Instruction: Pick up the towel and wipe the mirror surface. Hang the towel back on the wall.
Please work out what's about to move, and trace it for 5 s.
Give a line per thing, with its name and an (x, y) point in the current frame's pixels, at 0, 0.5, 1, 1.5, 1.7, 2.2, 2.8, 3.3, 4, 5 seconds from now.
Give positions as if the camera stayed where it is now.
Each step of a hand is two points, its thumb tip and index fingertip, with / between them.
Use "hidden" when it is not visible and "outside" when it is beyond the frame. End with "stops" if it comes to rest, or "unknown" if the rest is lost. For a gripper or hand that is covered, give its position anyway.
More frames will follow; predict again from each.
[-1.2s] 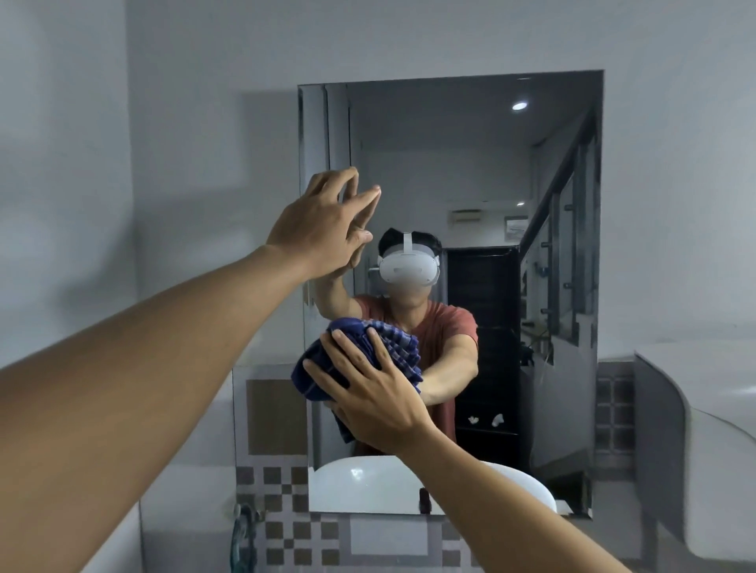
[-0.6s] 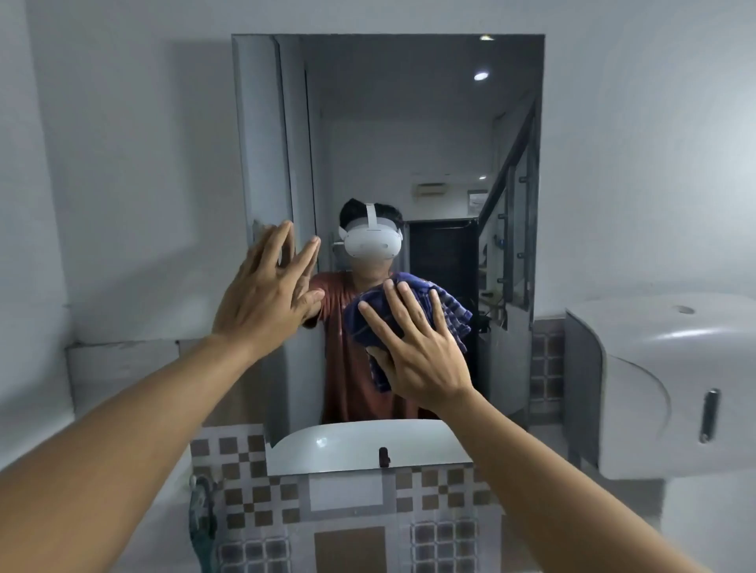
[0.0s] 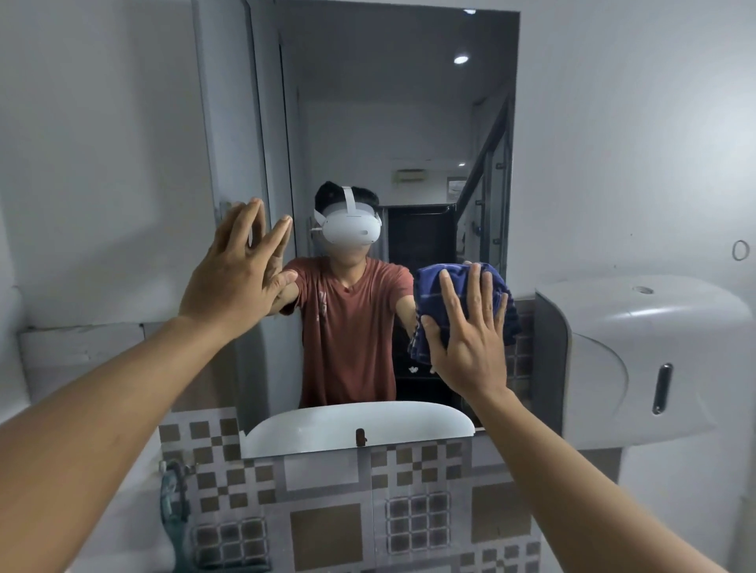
blue checkered towel: (464, 307) (459, 352) (350, 335) (288, 387) (317, 399) (440, 376) (456, 424) (354, 415) (279, 488) (153, 490)
left hand: (289, 275)/(280, 217) (288, 266)/(278, 212) (287, 264)/(282, 211) (284, 264)/(282, 212) (288, 290)/(285, 239) (303, 345)/(296, 289) (282, 300)/(283, 243) (286, 297)/(283, 244) (272, 329)/(275, 278) (147, 439)/(135, 434)
right hand: (432, 315)/(450, 274) (433, 361)/(452, 323) (312, 355)/(318, 312) (274, 423)/(243, 385) (308, 433)/(276, 395) (409, 389)/(417, 347) (431, 445)/(434, 402) (340, 447)/(312, 416) (264, 515)/(237, 514) (189, 437)/(187, 419)

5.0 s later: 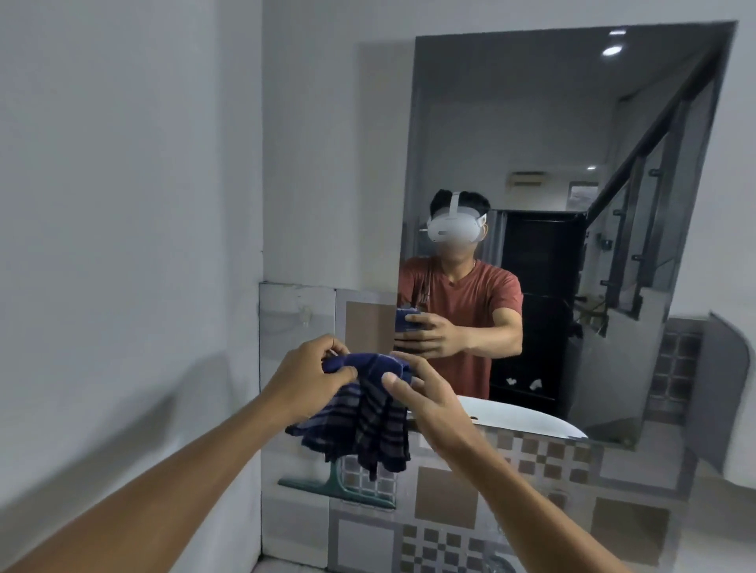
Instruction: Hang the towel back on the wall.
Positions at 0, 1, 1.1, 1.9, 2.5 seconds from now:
blue checkered towel: (360, 405) (299, 317) (298, 319) (300, 326) (303, 325)
left hand: (355, 370)/(349, 364) (281, 283)/(292, 279) (280, 286)/(290, 282) (282, 298)/(294, 288) (280, 299)/(293, 288)
right hand: (388, 374)/(383, 362) (321, 293)/(318, 286) (319, 296)/(318, 289) (314, 310)/(307, 303) (318, 305)/(303, 287)

